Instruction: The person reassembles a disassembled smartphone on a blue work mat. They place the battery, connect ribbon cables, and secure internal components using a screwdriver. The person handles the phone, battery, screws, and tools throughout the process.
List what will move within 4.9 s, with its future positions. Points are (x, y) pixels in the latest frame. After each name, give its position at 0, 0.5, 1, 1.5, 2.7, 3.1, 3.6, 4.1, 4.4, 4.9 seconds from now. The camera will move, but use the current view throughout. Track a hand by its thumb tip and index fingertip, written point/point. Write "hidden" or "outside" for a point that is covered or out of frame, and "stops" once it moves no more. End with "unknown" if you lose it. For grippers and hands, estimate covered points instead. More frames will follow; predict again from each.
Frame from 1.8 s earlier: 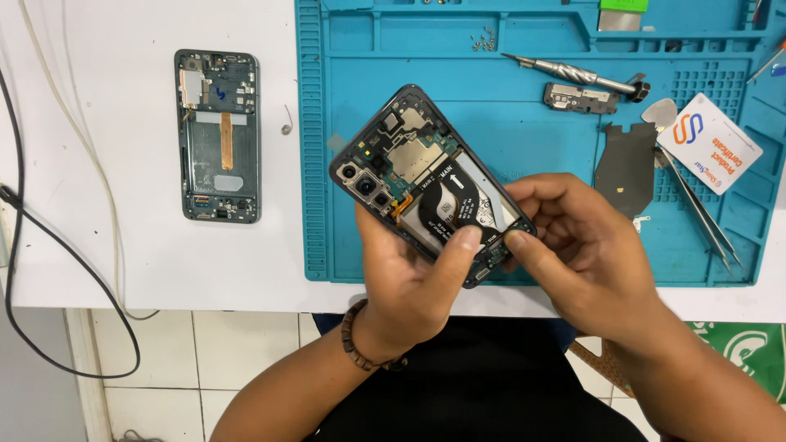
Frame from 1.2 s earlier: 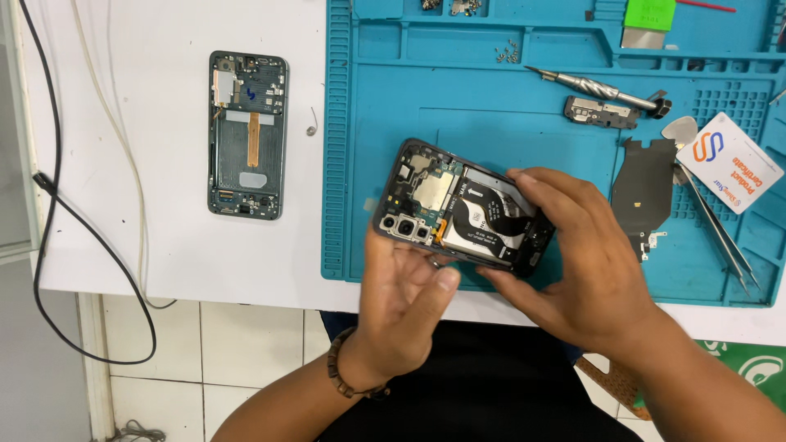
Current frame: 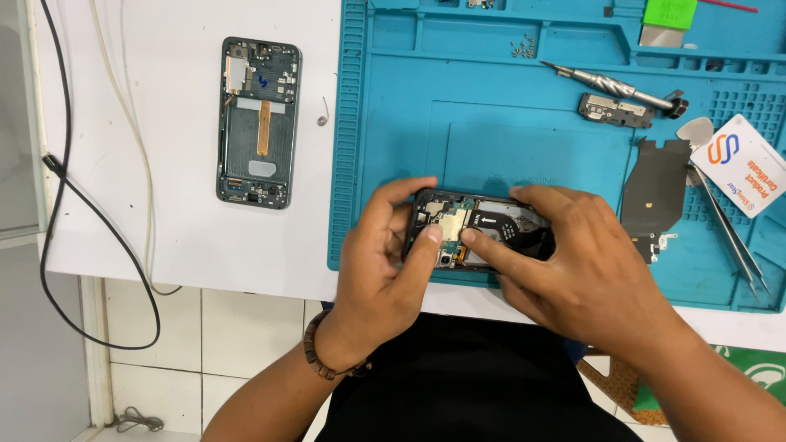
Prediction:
opened smartphone with cameras and battery: (481, 232) (499, 229) (493, 223) (499, 220) (475, 225) stops
black wireless charging coil sheet: (655, 194) (655, 194) (655, 194) (655, 194) (551, 246) (483, 232) (472, 217) (475, 226) (469, 230) (462, 229)
left hand: (435, 228)/(435, 183) (414, 217)/(402, 160) (433, 237)/(425, 186) (433, 237)/(425, 185) (403, 254)/(413, 236) (399, 256)/(410, 234) (398, 255)/(409, 231) (402, 251)/(410, 229) (402, 252)/(410, 228) (414, 251)/(415, 215)
right hand: (503, 261)/(471, 234) (507, 270)/(512, 214) (500, 264)/(502, 211) (687, 225)/(646, 198) (541, 218)/(546, 208) (467, 208)/(466, 193) (462, 233)/(458, 185) (474, 263)/(456, 182) (473, 258)/(451, 188) (473, 259)/(453, 201)

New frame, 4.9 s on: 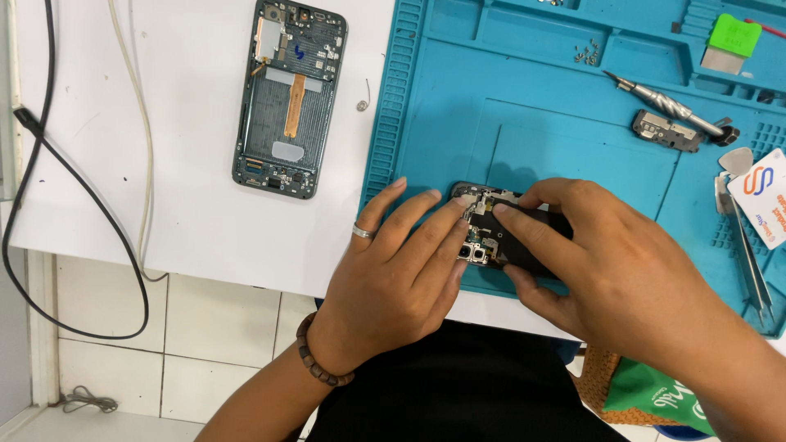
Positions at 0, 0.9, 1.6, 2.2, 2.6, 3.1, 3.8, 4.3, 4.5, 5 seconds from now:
black wireless charging coil sheet: (513, 239) (514, 240) (513, 240) (513, 242) (512, 242) (508, 239) (516, 229) (515, 230) (522, 229) (538, 233)
left hand: (466, 260)/(467, 222) (464, 258)/(467, 223) (465, 257)/(466, 224) (465, 258)/(467, 223) (465, 256)/(472, 223) (470, 254)/(470, 225) (483, 256)/(473, 221) (483, 259)/(483, 227) (487, 260)/(487, 228) (494, 262)/(489, 225)
right hand: (515, 270)/(504, 209) (511, 271)/(502, 211) (512, 273)/(504, 215) (512, 273)/(505, 215) (511, 273)/(503, 216) (507, 259)/(502, 212) (506, 266)/(503, 223) (500, 281)/(499, 237) (513, 289)/(517, 243) (554, 283)/(561, 256)

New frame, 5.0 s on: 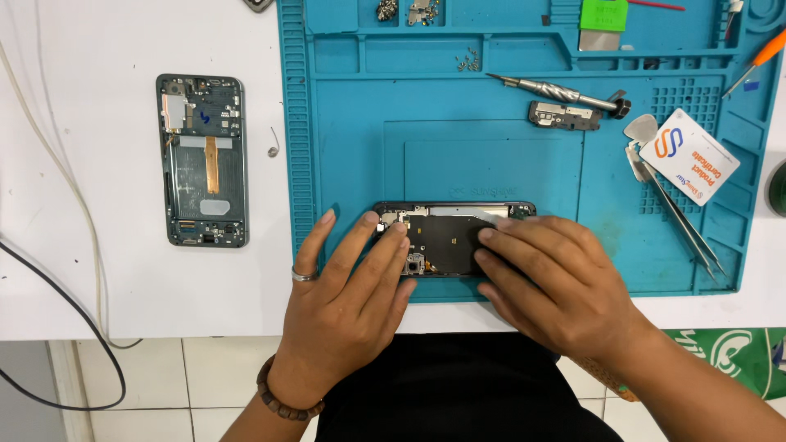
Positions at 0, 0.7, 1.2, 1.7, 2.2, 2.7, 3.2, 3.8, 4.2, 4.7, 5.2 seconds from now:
opened smartphone with cameras and battery: (454, 238) (457, 239) (458, 241) (462, 246) (463, 242) (463, 243) (470, 241) (462, 240) stops
black wireless charging coil sheet: (446, 242) (455, 242) (459, 245) (489, 252) (482, 241) (485, 241) (496, 244) (489, 239) (490, 240) (471, 229) (467, 225)
small black and silver speaker module: (564, 117) (564, 117) (564, 117) (556, 115) (595, 177) (569, 223) (533, 238) (522, 243) stops
left hand: (415, 276)/(408, 241) (453, 300)/(432, 244) (472, 310)/(431, 244) (514, 279)/(483, 232) (524, 263)/(493, 234) (531, 261)/(492, 265) (529, 271)/(497, 278) (501, 259)/(488, 236) (491, 249)/(484, 229) (524, 282)/(524, 274) (523, 273)/(522, 263)
right hand: (478, 285)/(480, 257) (515, 273)/(511, 255) (581, 169)/(587, 152) (569, 124)/(575, 103) (608, 180)/(612, 176) (579, 227)/(584, 203) (551, 238)/(550, 207) (539, 245)/(532, 213) (533, 243)/(531, 212) stops

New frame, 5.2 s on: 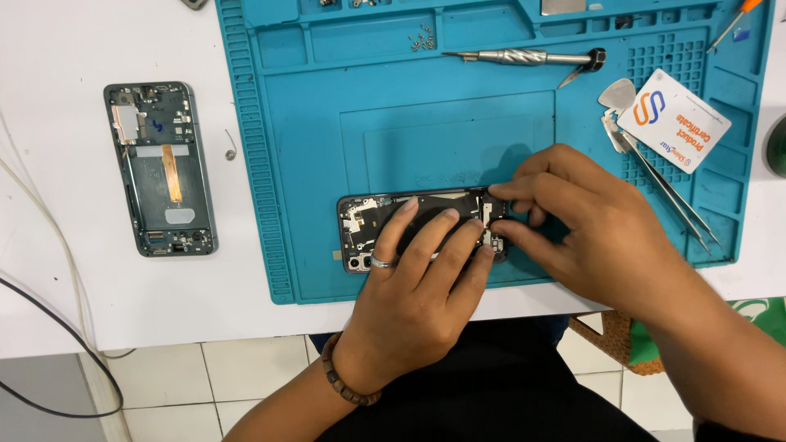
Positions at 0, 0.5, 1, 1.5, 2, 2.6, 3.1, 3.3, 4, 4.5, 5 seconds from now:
opened smartphone with cameras and battery: (422, 230) (422, 227) (423, 229) (423, 228) (424, 227) (425, 227) (424, 227) (423, 226) (426, 228) (424, 230) (441, 222)
black wireless charging coil sheet: (426, 214) (422, 213) (421, 218) (421, 218) (418, 215) (417, 215) (419, 217) (418, 218) (421, 218) (440, 219) (458, 227)
small black and silver speaker module: (494, 223) (493, 222) (494, 223) (495, 223) (496, 224) (496, 224) (496, 224) (496, 224) (500, 226) (496, 231) (499, 202)
left hand: (485, 261)/(486, 249) (487, 251)/(492, 241) (491, 253)/(501, 240) (493, 254)/(502, 239) (489, 251)/(490, 238) (489, 243)/(490, 236) (502, 246)/(505, 233) (499, 250)/(504, 233) (502, 250)/(508, 237) (470, 269)/(482, 190) (494, 250)/(467, 167)
right hand: (499, 225)/(495, 192) (504, 213)/(500, 195) (498, 214)/(499, 196) (500, 211)/(501, 194) (502, 215)/(499, 194) (490, 209)/(499, 195) (489, 207)/(500, 197) (498, 212)/(500, 195) (497, 207)/(503, 198) (503, 214)/(494, 189) (520, 230)/(513, 166)

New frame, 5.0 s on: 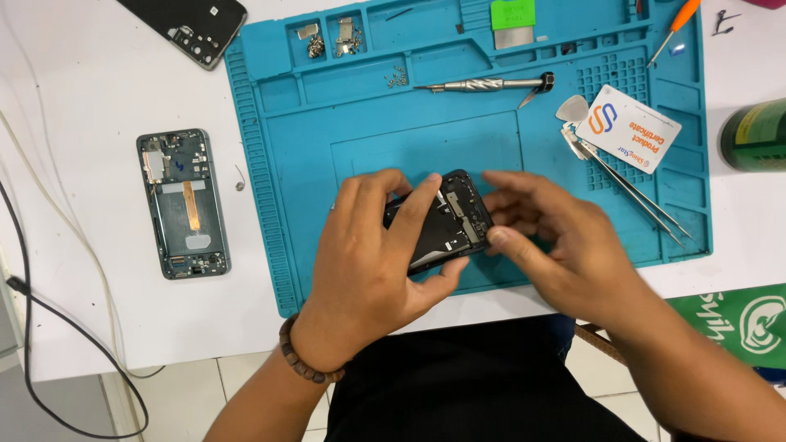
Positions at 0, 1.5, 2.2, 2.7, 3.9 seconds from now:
black wireless charging coil sheet: (432, 233) (414, 238) (416, 233) stops
small black and silver speaker module: (468, 210) (454, 188) (454, 181) stops
left hand: (468, 252)/(434, 181) (429, 172)/(438, 179) (423, 163)/(453, 162) (417, 171)/(451, 144) (422, 174)/(452, 150)
right hand: (492, 234)/(482, 178) (475, 195)/(447, 197) (475, 193)/(453, 193) (477, 191)/(453, 185) (477, 189)/(452, 178)

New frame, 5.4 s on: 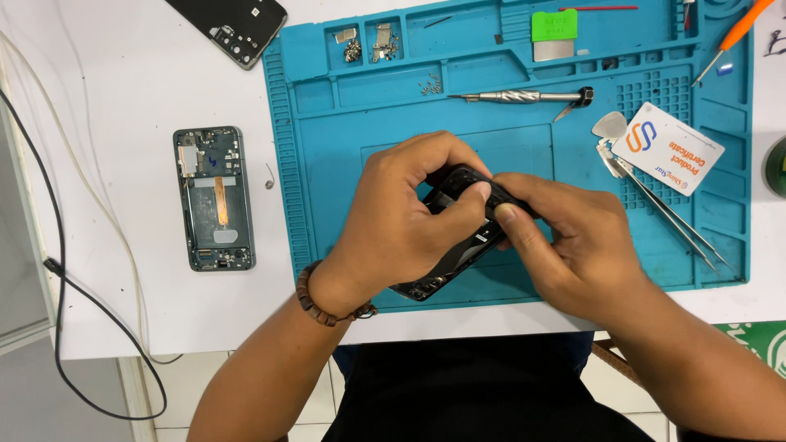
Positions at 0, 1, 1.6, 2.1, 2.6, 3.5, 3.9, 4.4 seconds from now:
black wireless charging coil sheet: (450, 254) (448, 239) (453, 241) (458, 250) (448, 232) (454, 239) (462, 248) (462, 247)
small black and silver speaker module: (486, 190) (491, 188) (497, 192) (499, 189) (475, 150) (463, 169) (470, 173) (469, 175)
left hand: (481, 187)/(486, 191) (445, 191)/(490, 152) (455, 184)/(487, 165) (468, 190)/(488, 167) (442, 158)/(446, 140) (459, 182)/(467, 142) (466, 188)/(474, 159) (466, 188)/(474, 159)
right hand: (504, 207)/(483, 194) (497, 210)/(487, 188) (506, 216)/(490, 183) (505, 211)/(493, 188) (511, 199)/(491, 171) (501, 198)/(491, 174) (497, 184)/(495, 179) (496, 187)/(491, 182)

